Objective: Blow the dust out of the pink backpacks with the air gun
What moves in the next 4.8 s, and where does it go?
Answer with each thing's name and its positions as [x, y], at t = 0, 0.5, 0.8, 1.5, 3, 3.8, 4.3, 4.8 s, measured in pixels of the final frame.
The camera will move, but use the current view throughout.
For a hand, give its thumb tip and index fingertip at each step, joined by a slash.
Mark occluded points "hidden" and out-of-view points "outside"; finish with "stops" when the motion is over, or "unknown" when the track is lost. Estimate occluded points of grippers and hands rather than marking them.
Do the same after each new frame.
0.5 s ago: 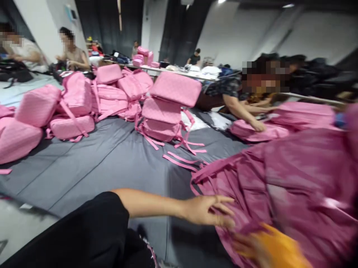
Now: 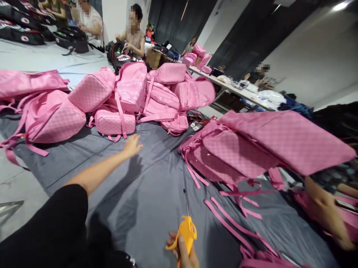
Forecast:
yellow air gun: [187, 232] [180, 236] [177, 238] hidden [151, 230] outside outside outside
pink backpack: [115, 121] [119, 130] [130, 178] [162, 239] [147, 204] [145, 200] [150, 207] [154, 211]
left hand: [144, 147]/[144, 138] [121, 138]/[121, 137] [126, 208]/[127, 206] [188, 209]/[187, 191] [122, 197]/[122, 200] [124, 264]/[139, 239] [147, 247]/[145, 232] [114, 211]/[114, 211]

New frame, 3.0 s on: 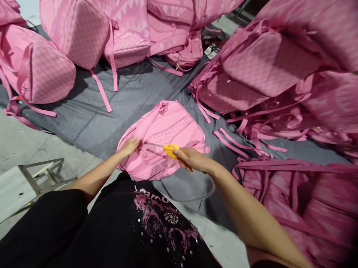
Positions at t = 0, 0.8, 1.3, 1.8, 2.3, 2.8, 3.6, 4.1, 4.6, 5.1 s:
yellow air gun: [172, 151] [219, 187] [220, 171] [178, 205] [156, 181] [171, 190] [156, 197] [156, 203] [157, 195] [158, 193]
pink backpack: [163, 139] [160, 137] [166, 141] [170, 142] [171, 141] [176, 138] [179, 138] stops
left hand: [140, 137]/[141, 140] [153, 175]/[161, 162] [168, 164]/[165, 157] [137, 147]/[136, 147] [143, 142]/[145, 148] [144, 139]/[148, 149] [152, 139]/[159, 149] [138, 182]/[146, 174] [143, 181]/[154, 173] [159, 172]/[174, 172]
right hand: [176, 142]/[179, 154] [219, 186]/[224, 200] [218, 176]/[215, 184] [179, 211]/[178, 212] [155, 185]/[157, 184] [169, 193]/[169, 195] [154, 202]/[153, 202] [155, 205]/[152, 203] [157, 197]/[152, 196] unknown

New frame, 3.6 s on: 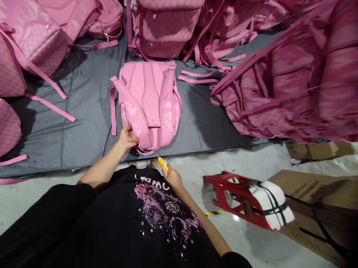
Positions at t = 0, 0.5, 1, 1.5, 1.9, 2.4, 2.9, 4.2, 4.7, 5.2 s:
yellow air gun: [163, 164] [166, 168] [163, 161] [162, 160] [161, 158] [183, 161] [174, 168] [152, 133] [166, 143] [183, 155]
pink backpack: [149, 104] [150, 104] [150, 101] [150, 102] [147, 100] [173, 88] [143, 109] [166, 121] [165, 123] [158, 118]
left hand: [127, 120]/[138, 124] [140, 162]/[144, 152] [145, 159]/[150, 147] [153, 143]/[165, 135] [155, 134]/[165, 125] [163, 120]/[152, 104] [147, 162]/[151, 148] [174, 111]/[168, 112] [166, 110]/[155, 118] [147, 94]/[142, 105]

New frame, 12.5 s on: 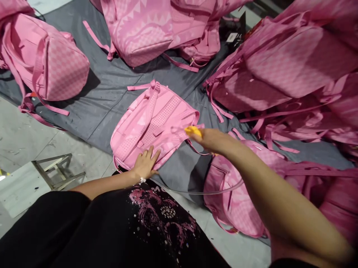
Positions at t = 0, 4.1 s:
pink backpack: [154, 128] [183, 133]
left hand: [156, 166]/[158, 148] [148, 175]/[151, 170]

